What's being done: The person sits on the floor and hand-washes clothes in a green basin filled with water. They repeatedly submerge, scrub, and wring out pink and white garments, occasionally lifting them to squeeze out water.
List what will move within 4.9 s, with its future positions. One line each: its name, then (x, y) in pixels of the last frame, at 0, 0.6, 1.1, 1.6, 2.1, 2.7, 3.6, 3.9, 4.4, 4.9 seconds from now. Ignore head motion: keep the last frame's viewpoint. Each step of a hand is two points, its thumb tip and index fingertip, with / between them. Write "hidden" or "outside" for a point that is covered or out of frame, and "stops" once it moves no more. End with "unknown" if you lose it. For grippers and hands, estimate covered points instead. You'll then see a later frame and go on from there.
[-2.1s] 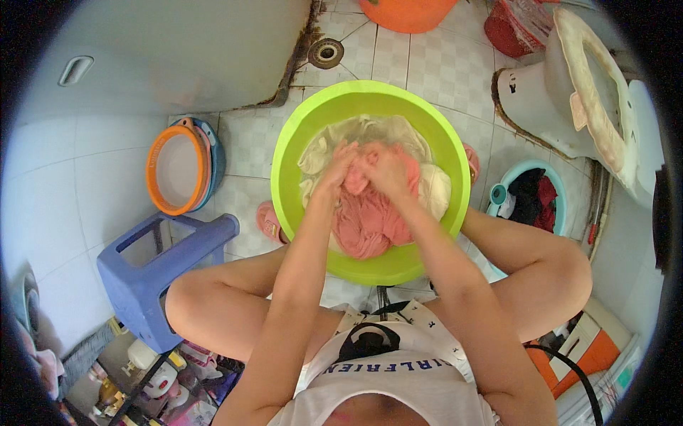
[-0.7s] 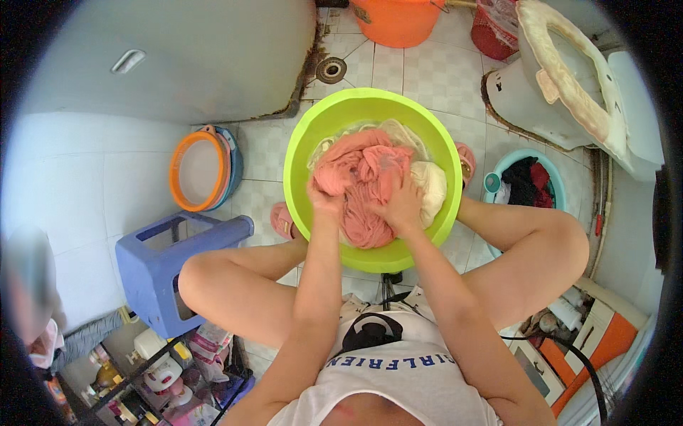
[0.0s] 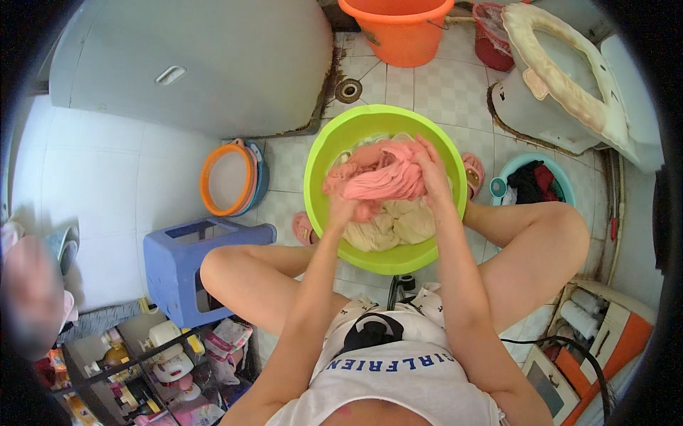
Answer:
left hand: (367, 191)/(358, 174) (373, 169)/(358, 142) (371, 165)/(371, 146) (372, 150)/(370, 155) (386, 189)/(383, 180) (380, 152)/(376, 161) (382, 185)/(370, 164) (372, 170)/(370, 167) (384, 197)/(375, 177) (383, 207)/(381, 198)
right hand: (413, 155)/(408, 145) (392, 191)/(407, 184) (388, 183)/(395, 152) (393, 137)/(394, 133) (395, 184)/(403, 158) (396, 156)/(402, 141) (398, 194)/(399, 162) (397, 183)/(402, 171) (400, 184)/(408, 164) (383, 195)/(387, 178)

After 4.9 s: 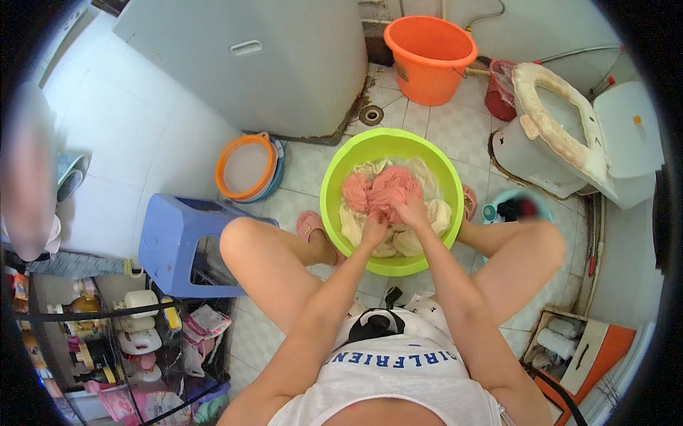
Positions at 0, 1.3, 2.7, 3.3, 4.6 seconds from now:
pink garment: (381, 192) (377, 204) (379, 179) (378, 182) (389, 178)
left hand: (385, 219)/(384, 212) (369, 172)/(380, 175) (345, 148)/(362, 138) (353, 140)/(384, 143) (362, 156)/(387, 166)
right hand: (391, 203)/(396, 190) (386, 181)/(394, 182) (400, 146)/(390, 154) (383, 186)/(372, 185) (414, 128)/(392, 134)

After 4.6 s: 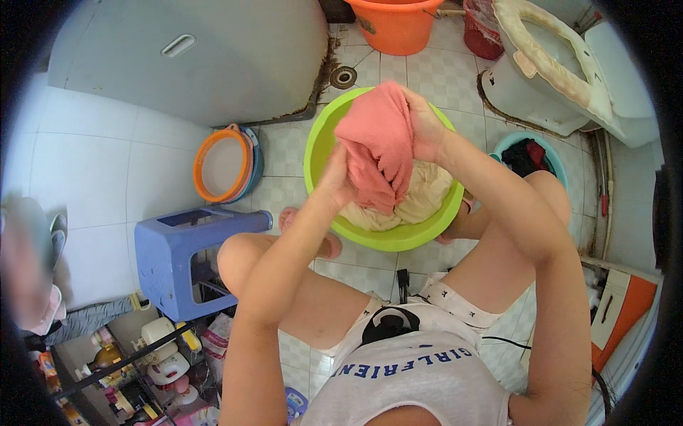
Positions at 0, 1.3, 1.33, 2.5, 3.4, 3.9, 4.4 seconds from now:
pink garment: (377, 147) (361, 138) (362, 132) (360, 112) (367, 164) (385, 156) (382, 148)
left hand: (341, 127)/(372, 132) (260, 112)/(294, 107) (253, 112)/(293, 105) (378, 162)/(364, 117) (340, 168)/(332, 156) (382, 165)/(371, 142) (383, 141)/(369, 129)
right hand: (395, 85)/(369, 97) (435, 67)/(422, 72) (439, 61)/(423, 68) (324, 77)/(317, 85) (411, 169)/(397, 158) (410, 169)/(410, 149) (401, 145)/(407, 136)

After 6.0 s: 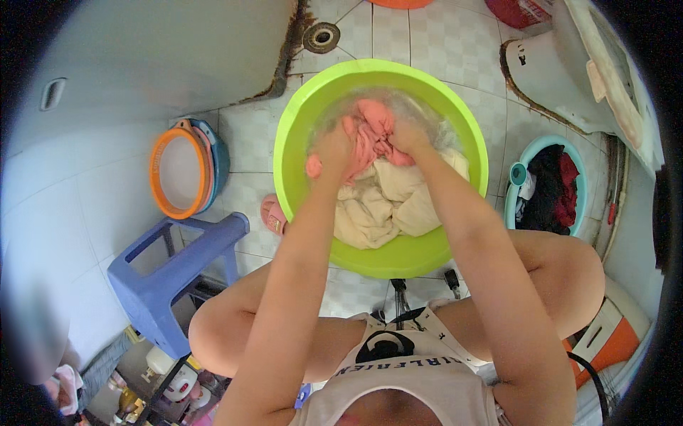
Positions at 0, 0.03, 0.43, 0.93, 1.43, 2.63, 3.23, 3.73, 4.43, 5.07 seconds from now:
pink garment: (365, 138) (369, 137) (369, 149) (371, 176) (351, 174) (348, 179) (366, 173) (355, 177) (370, 164) (360, 176)
left hand: (356, 131)/(344, 122) (359, 135)/(348, 123) (367, 179)/(358, 151) (355, 162)/(388, 153) (380, 169)/(395, 157) (378, 177)/(399, 167) (351, 166)/(378, 158) (375, 176)/(398, 172) (353, 163)/(367, 155) (371, 171)/(394, 166)
right hand: (391, 141)/(395, 122) (392, 139)/(396, 119) (399, 168)/(405, 137) (377, 227)/(379, 195) (376, 204)/(383, 181) (346, 220)/(365, 207) (403, 165)/(410, 156) (353, 214)/(362, 206) (401, 173)/(399, 162) (356, 212)/(373, 204)

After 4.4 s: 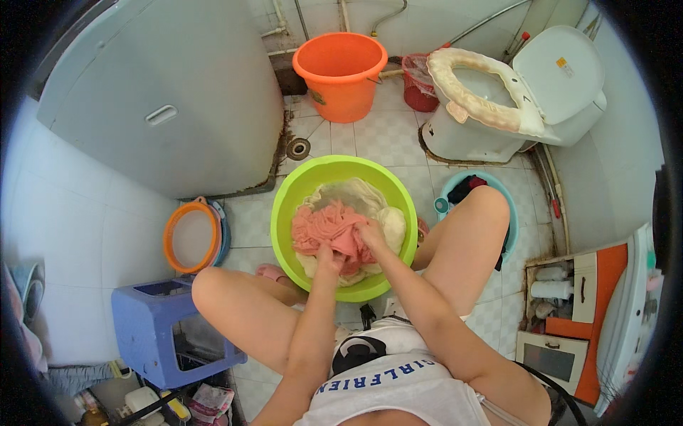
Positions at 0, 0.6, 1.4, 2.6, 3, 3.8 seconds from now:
pink garment: (332, 230) (325, 235) (319, 236) (328, 237) (336, 238) (339, 241)
left hand: (321, 234)/(330, 230) (332, 232)/(348, 228) (338, 232)/(352, 230) (343, 236)/(355, 233) (333, 231)/(347, 228) (331, 226)/(348, 224)
right hand: (352, 226)/(350, 222) (325, 257)/(338, 254) (326, 241)/(334, 239) (335, 235)/(350, 235) (353, 223)/(357, 217) (354, 219)/(357, 222)

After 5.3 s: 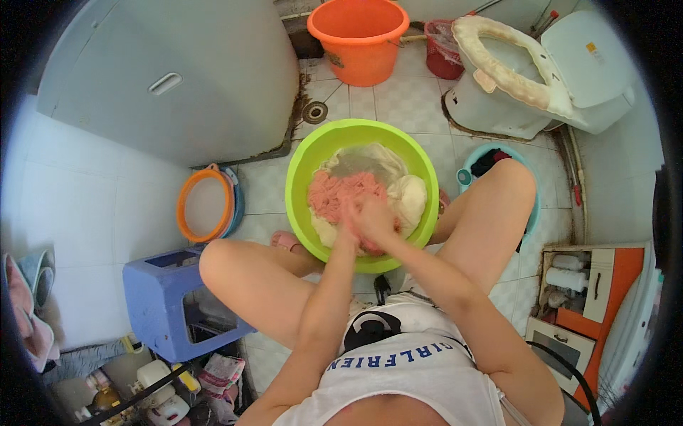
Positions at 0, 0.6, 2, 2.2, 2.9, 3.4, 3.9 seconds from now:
pink garment: (344, 197) (360, 206) (351, 202) stops
left hand: (355, 195)/(368, 192) (337, 190)/(346, 183) (320, 193)/(339, 185) (343, 196)/(356, 191) (337, 198)/(353, 192) (348, 188)/(367, 187) (346, 202)/(358, 192)
right hand: (351, 207)/(357, 206) (375, 191)/(380, 185) (336, 236)/(337, 223) (361, 197)/(369, 194) (336, 228)/(337, 220) (357, 189)/(361, 185) (356, 188)/(356, 185)

